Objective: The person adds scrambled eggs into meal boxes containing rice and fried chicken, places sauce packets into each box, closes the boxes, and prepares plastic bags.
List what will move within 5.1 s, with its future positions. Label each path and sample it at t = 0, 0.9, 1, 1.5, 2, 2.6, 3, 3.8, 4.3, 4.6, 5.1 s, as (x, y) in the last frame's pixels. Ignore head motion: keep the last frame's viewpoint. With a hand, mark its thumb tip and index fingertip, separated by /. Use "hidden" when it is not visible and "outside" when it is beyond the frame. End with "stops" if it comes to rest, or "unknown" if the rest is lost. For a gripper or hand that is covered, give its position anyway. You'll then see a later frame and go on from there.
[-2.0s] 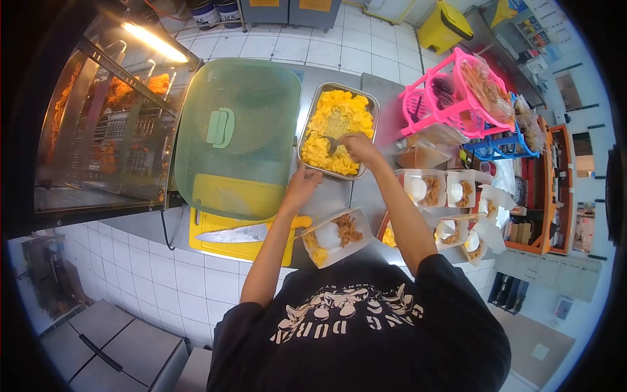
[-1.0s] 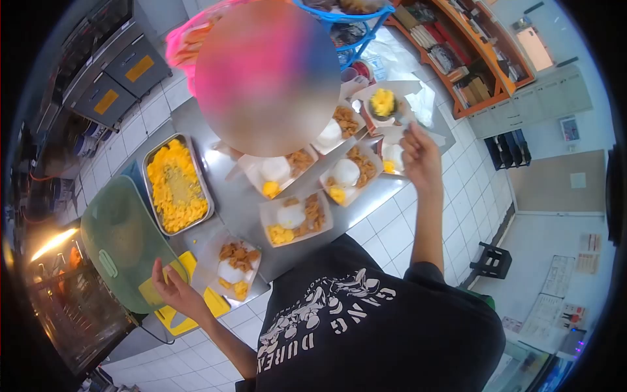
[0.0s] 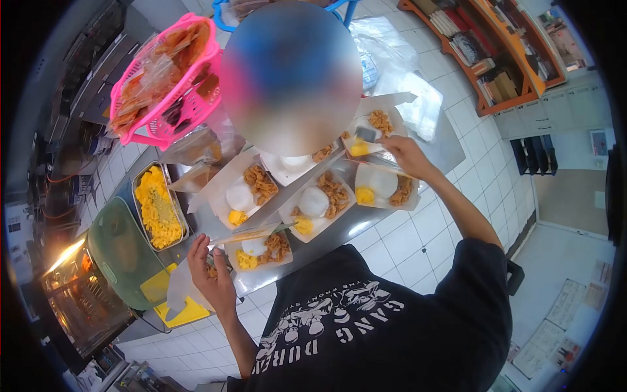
small metal scoop: (365, 133) (165, 203) (179, 200) (175, 220) (180, 209) (174, 214) (167, 198) (286, 157) (240, 163) (162, 212) (164, 208)
left hand: (216, 251)/(207, 240) (168, 253)/(159, 245) (169, 244)/(158, 237) (171, 245)/(161, 241) (165, 252)/(156, 246) (164, 254)/(156, 245) (165, 259)/(160, 249) (163, 279)/(161, 270) (203, 381)/(195, 386) outside (188, 143)/(185, 119)
right hand: (386, 150)/(379, 141) (149, 227)/(154, 222) (160, 225)/(164, 218) (157, 241)/(160, 237) (160, 221)/(163, 226) (160, 225)/(162, 226) (159, 219)/(162, 222) (289, 177)/(290, 176) (219, 187)/(222, 179) (154, 230)/(159, 226) outside

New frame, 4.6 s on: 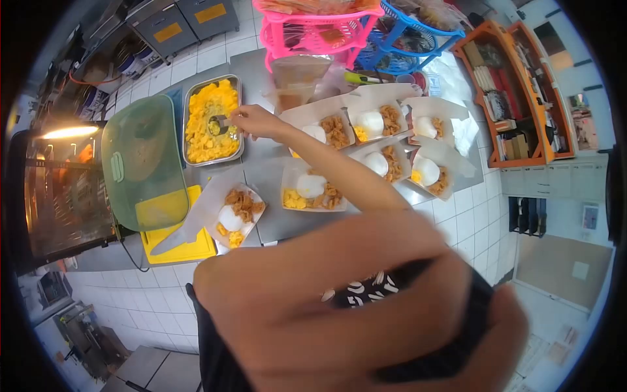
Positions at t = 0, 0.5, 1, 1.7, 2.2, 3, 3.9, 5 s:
dark sauce packet: hidden hidden hidden (431, 20) (441, 128) (414, 119) stops
dark sauce packet: hidden hidden hidden (420, 11) (472, 23) hidden (354, 113) (354, 113)
dark sauce packet: hidden hidden hidden hidden hidden hidden (429, 41) (313, 119)
dark sauce packet: hidden hidden hidden hidden hidden (434, 17) (426, 11) (444, 122)
left hand: (406, 327)/(439, 325) (438, 45)/(444, 36) (469, 27)/(468, 16) (450, 7)/(445, 5) (489, 23)/(484, 20) (427, 77)/(421, 69) (461, 33)/(456, 30) (323, 114)/(315, 112)
right hand: (230, 121)/(230, 123) (466, 25)/(467, 20) (457, 31)/(457, 27) (461, 22)/(460, 19) (468, 107)/(463, 108) (453, 20)/(454, 18) outside (467, 113)/(464, 111)

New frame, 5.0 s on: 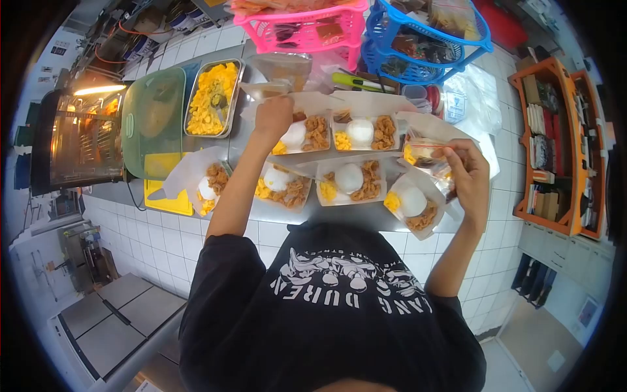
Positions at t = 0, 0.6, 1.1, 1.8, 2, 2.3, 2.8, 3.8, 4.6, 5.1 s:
dark sauce packet: hidden (280, 195) (261, 168) stops
dark sauce packet: (431, 153) (363, 191) (407, 193) (400, 185) stops
dark sauce packet: hidden hidden hidden (455, 11) (465, 10) (517, 31) (497, 132) (330, 168) stops
dark sauce packet: hidden hidden hidden hidden hidden outside (343, 49) (193, 191) hidden hidden
left hand: (293, 114)/(288, 111) (270, 194)/(270, 192) (305, 200)/(300, 194) (492, 5)/outside (467, 5)/outside outside outside (184, 191)/(179, 191) (325, 113)/(327, 98) (390, 138)/(388, 124)
right hand: (447, 149)/(446, 145) (348, 182)/(354, 177) (411, 184)/(415, 183) (474, 7)/(476, 6) (495, 12)/(497, 12) (541, 33)/(541, 34) (519, 124)/(518, 120) (339, 206)/(341, 204) (410, 90)/(414, 84) (388, 70)/(391, 49)

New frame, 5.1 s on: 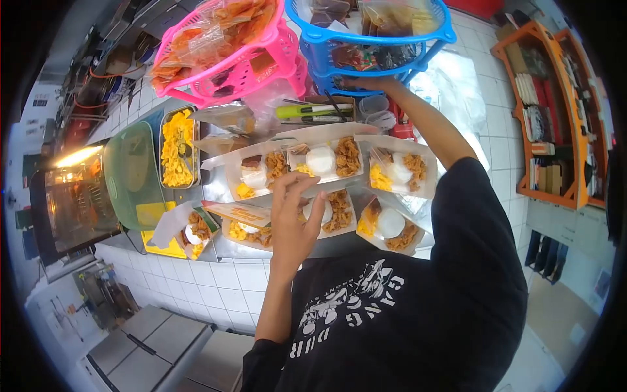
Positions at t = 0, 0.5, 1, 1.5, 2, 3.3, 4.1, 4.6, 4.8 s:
clear packet of green sauce: hidden hidden (390, 117) (306, 152) (295, 157) stops
clear packet of green sauce: hidden hidden (400, 113) (428, 163) (424, 184) (397, 175) stops
clear packet of green sauce: hidden hidden (403, 108) (432, 163) (399, 162) (273, 165) stops
clear packet of green sauce: hidden hidden hidden hidden hidden (302, 165) (255, 244) stops
left hand: (323, 196)/(319, 181) (340, 122)/(329, 107) (396, 108)/(398, 102) (326, 157)/(317, 136) (398, 173)/(395, 153) (192, 195)/(192, 183) (240, 207)/(243, 190) (305, 277)/(311, 263) (313, 272)/(317, 261)
right hand: (343, 83)/(343, 58) (369, 92)/(359, 82) (414, 119)/(414, 110) (435, 173)/(439, 165) (434, 180)/(433, 174) (259, 174)/(258, 158) (272, 182)/(275, 169) (353, 82)/(357, 77) (361, 56)/(357, 38)

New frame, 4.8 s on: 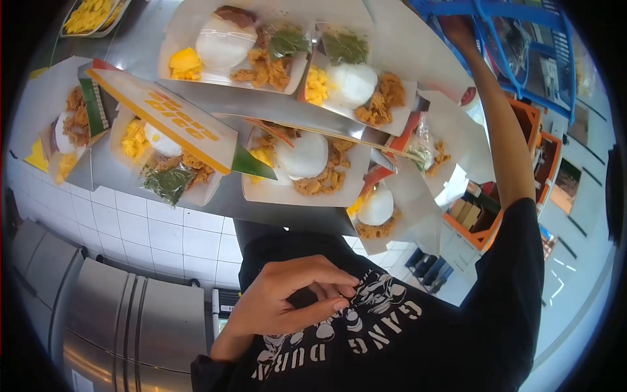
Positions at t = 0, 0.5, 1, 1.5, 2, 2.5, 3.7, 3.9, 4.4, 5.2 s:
clear packet of green sauce: hidden hidden (468, 91) (305, 195) stops
pink storage box lid: hidden hidden hidden hidden (223, 153) (225, 146) (155, 155) (155, 158) (154, 162) (160, 171)
left hand: (342, 304)/(353, 283) (313, 295)/(320, 276) unknown
right hand: (439, 17)/(449, 3) (424, 1)/outside (497, 107)/(494, 84) (301, 267)/(306, 248) (300, 168)/(302, 164) (261, 146)/(258, 140) (196, 106)/(199, 102) (205, 109)/(213, 102) (206, 113)/(203, 93) (215, 105)/(217, 92)

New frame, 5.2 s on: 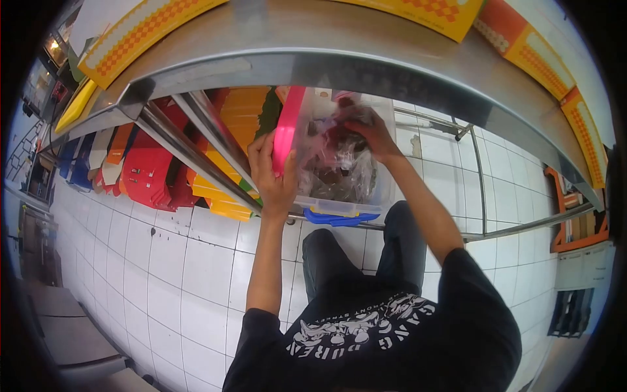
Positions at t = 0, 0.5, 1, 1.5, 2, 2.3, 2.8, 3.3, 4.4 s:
pink storage box lid: (288, 125) (362, 152) (405, 176) (422, 159) (417, 171) (417, 171) hidden hidden hidden
bunch of green sauce packets: (351, 122) (424, 136) (464, 203) (457, 209) (470, 233) (585, 285) hidden hidden hidden
left hand: (294, 149)/(277, 132) (351, 176)/(344, 153) (377, 224)/(387, 208) (373, 205)/(387, 187) (380, 223)/(388, 198) (416, 288)/(409, 254) (411, 333)/(379, 340) (489, 342)/(464, 355) unknown
right hand: (348, 123)/(346, 109) (433, 131)/(427, 121) (476, 206)/(469, 194) (467, 209)/(460, 200) (480, 229)/(473, 221) (594, 279)/(584, 271) unknown

